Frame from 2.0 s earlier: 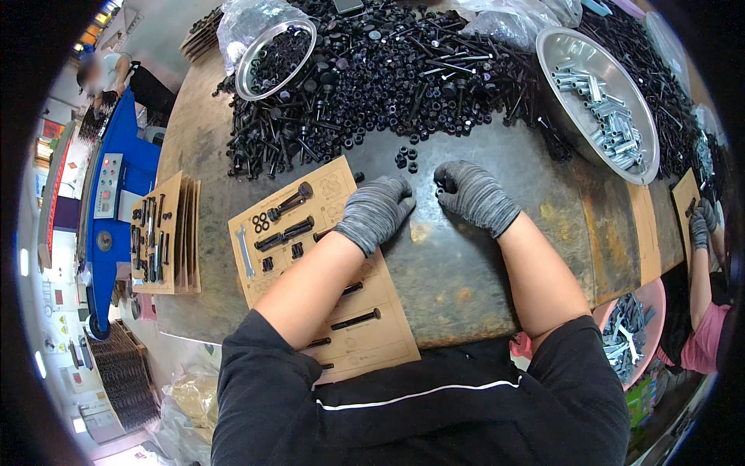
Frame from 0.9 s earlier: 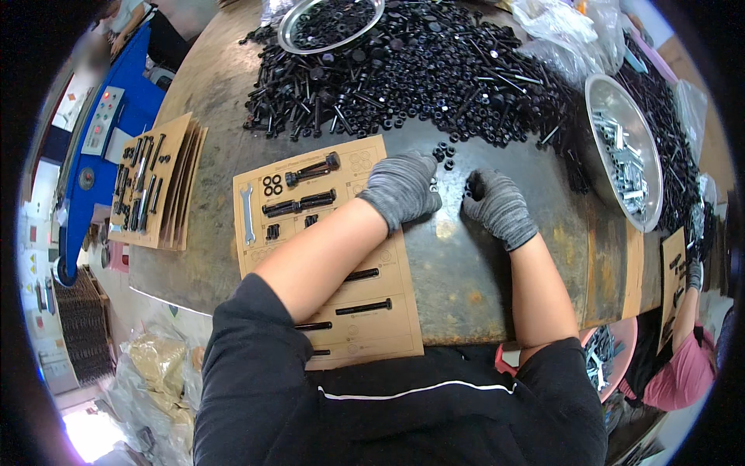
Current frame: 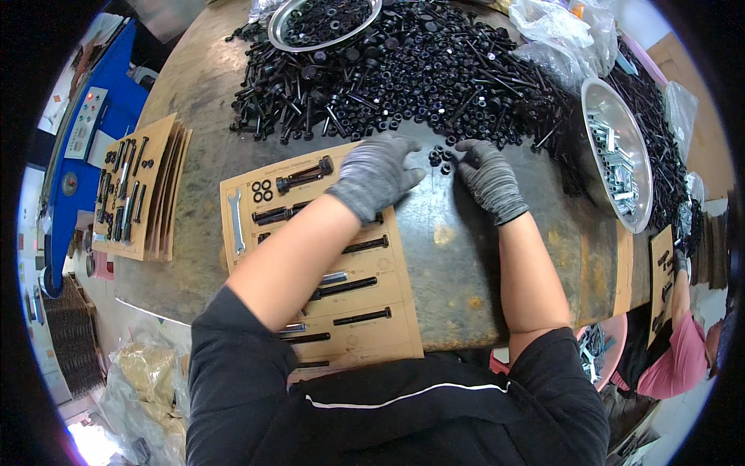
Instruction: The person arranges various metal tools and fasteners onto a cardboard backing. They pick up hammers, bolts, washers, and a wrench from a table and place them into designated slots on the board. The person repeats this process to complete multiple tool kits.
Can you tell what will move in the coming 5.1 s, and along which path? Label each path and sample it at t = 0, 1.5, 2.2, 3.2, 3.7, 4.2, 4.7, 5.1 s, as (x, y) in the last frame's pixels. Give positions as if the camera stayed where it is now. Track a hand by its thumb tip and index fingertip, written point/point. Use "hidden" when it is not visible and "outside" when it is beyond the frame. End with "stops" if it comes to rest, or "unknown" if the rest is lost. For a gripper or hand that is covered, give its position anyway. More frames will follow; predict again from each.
handful of black nuts: hidden (450, 162) (259, 260) stops
pair of black nuts: hidden hidden hidden (440, 156) (420, 171) (361, 193) stops
left hand: (417, 177)/(410, 152) (227, 260)/(220, 247) (258, 267)/(254, 254) (235, 247)/(227, 240) (230, 247)/(223, 241) (223, 245)/(219, 240) stops
right hand: (461, 164)/(457, 146) (450, 170)/(455, 156) (280, 258)/(277, 250) (437, 158)/(445, 150) (412, 174)/(413, 163) (454, 146)/(462, 132) (468, 146)/(474, 136) (468, 147)/(473, 132)

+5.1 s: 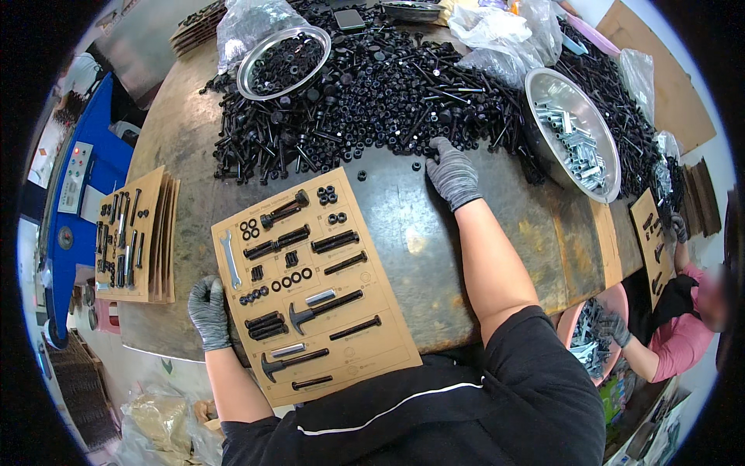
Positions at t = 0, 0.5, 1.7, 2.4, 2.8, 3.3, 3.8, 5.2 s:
three black lock nuts: hidden (435, 160) (411, 178) (374, 270) (389, 268) (353, 347) (355, 355) (355, 355)
left hand: (218, 282)/(213, 280) (218, 282)/(214, 280) (219, 280)/(214, 277) (222, 276)/(218, 273) (223, 275)/(218, 270) (221, 272)/(219, 266) (223, 273)/(219, 267) (284, 392)/(296, 385)
right hand: (430, 160)/(433, 146) (429, 163)/(435, 156) (413, 182)/(411, 172) (373, 275)/(370, 268) (391, 274)/(389, 265) (356, 351)/(351, 341) (360, 351)/(359, 340) (344, 173)/(346, 161)

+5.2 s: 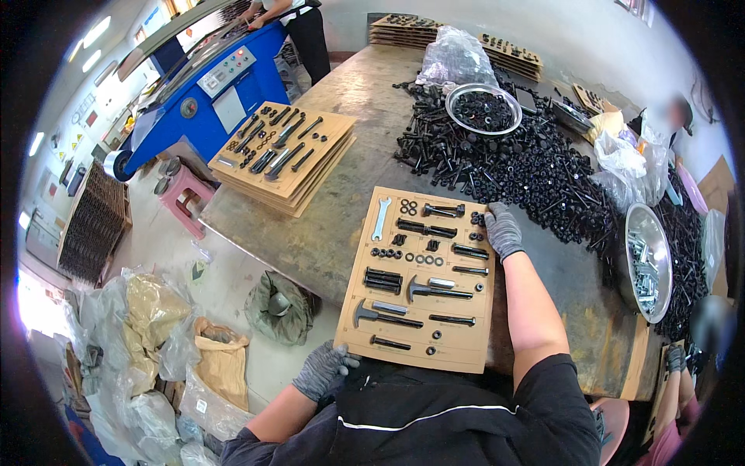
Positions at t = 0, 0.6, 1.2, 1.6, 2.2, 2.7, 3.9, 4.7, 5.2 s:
cardboard kit board, fully loaded: (421, 276) (395, 286) (380, 284) (378, 283) (396, 256) (332, 173) (277, 139) stops
left hand: (343, 346)/(352, 348) (368, 376)/(371, 363) (301, 330)/(303, 332) (359, 359)/(353, 344) (360, 323)/(367, 297) (274, 212)/(285, 202) (216, 187)/(217, 188) outside outside
right hand: (486, 213)/(489, 205) (500, 268)/(506, 268) (466, 230)/(467, 215) (432, 214)/(434, 211) (478, 182)/(479, 182) (420, 119)/(421, 121) (351, 125)/(354, 125) (448, 322)/(449, 316) (449, 324)/(449, 320)

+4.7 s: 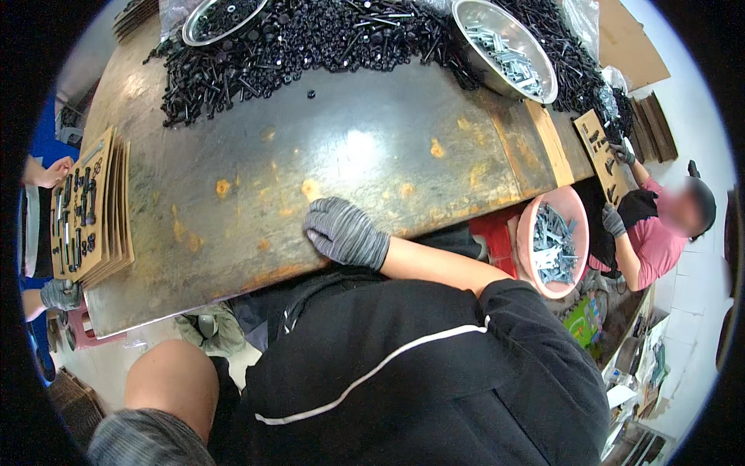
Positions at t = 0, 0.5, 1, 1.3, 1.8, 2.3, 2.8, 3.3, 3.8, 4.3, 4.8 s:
cardboard kit board, partly loaded: (601, 155) (601, 155) (601, 155) (601, 155) (556, 175) (554, 181) (480, 217) (356, 212) (299, 203) (293, 197) (293, 197)
left hand: outside outside/(451, 448) (508, 465)/(531, 419) (386, 394)/(417, 370) (419, 308)/(408, 293) (412, 304)/(401, 291) (371, 319)/(374, 303) (363, 307)/(366, 299) (270, 294)/(274, 291) (186, 218)/(182, 224) (173, 175)/(170, 189)
right hand: (310, 235)/(309, 228) (312, 238)/(309, 233) (322, 231)/(316, 228) (430, 219)/(430, 213) (540, 262)/(530, 248) (533, 265)/(527, 242) (514, 300)/(500, 268) (433, 290)/(419, 271) (354, 321)/(352, 315) (337, 105)/(327, 89) (274, 38)/(272, 38)

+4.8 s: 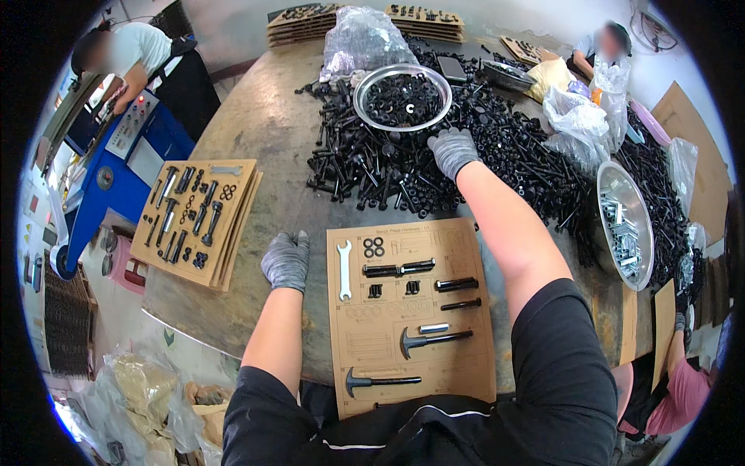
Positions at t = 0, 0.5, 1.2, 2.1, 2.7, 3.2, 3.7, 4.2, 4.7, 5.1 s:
black knob-head bolt: hidden (442, 225) (406, 241) stops
black knob-head bolt: hidden hidden hidden (466, 173) (426, 237) stops
left hand: (303, 234)/(292, 243) (304, 232)/(293, 240) (305, 231)/(296, 240) (302, 234)/(296, 238) (392, 254)/(386, 236) (354, 248)/(337, 222) (326, 238)/(315, 224) (330, 237)/(318, 225) stops
right hand: (441, 149)/(438, 146) (451, 219)/(450, 208) (407, 249)/(404, 235) (455, 180)/(462, 174) (439, 243)/(437, 224) (445, 237)/(446, 216) (411, 114)/(406, 108) (402, 119)/(401, 114) (395, 119)/(397, 116) (397, 123)/(393, 117)

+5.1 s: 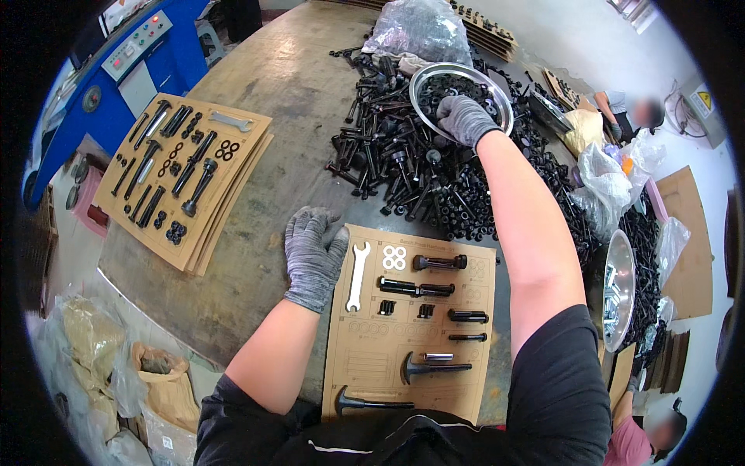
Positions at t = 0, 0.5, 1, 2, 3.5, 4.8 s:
bunch of black washers: (442, 116) (419, 311) (410, 333) (415, 329) stops
pair of black bolts: hidden hidden hidden hidden (427, 211) (525, 348)
left hand: (341, 236)/(334, 221) (353, 259)/(351, 241) (382, 350)/(392, 335) (392, 360)/(403, 331) (363, 184)/(362, 176) (262, 293)/(259, 282)
right hand: (441, 126)/(439, 118) (423, 313)/(420, 305) (428, 329)/(431, 315) (417, 360)/(421, 330) (440, 218)/(446, 206) (519, 361)/(525, 356)

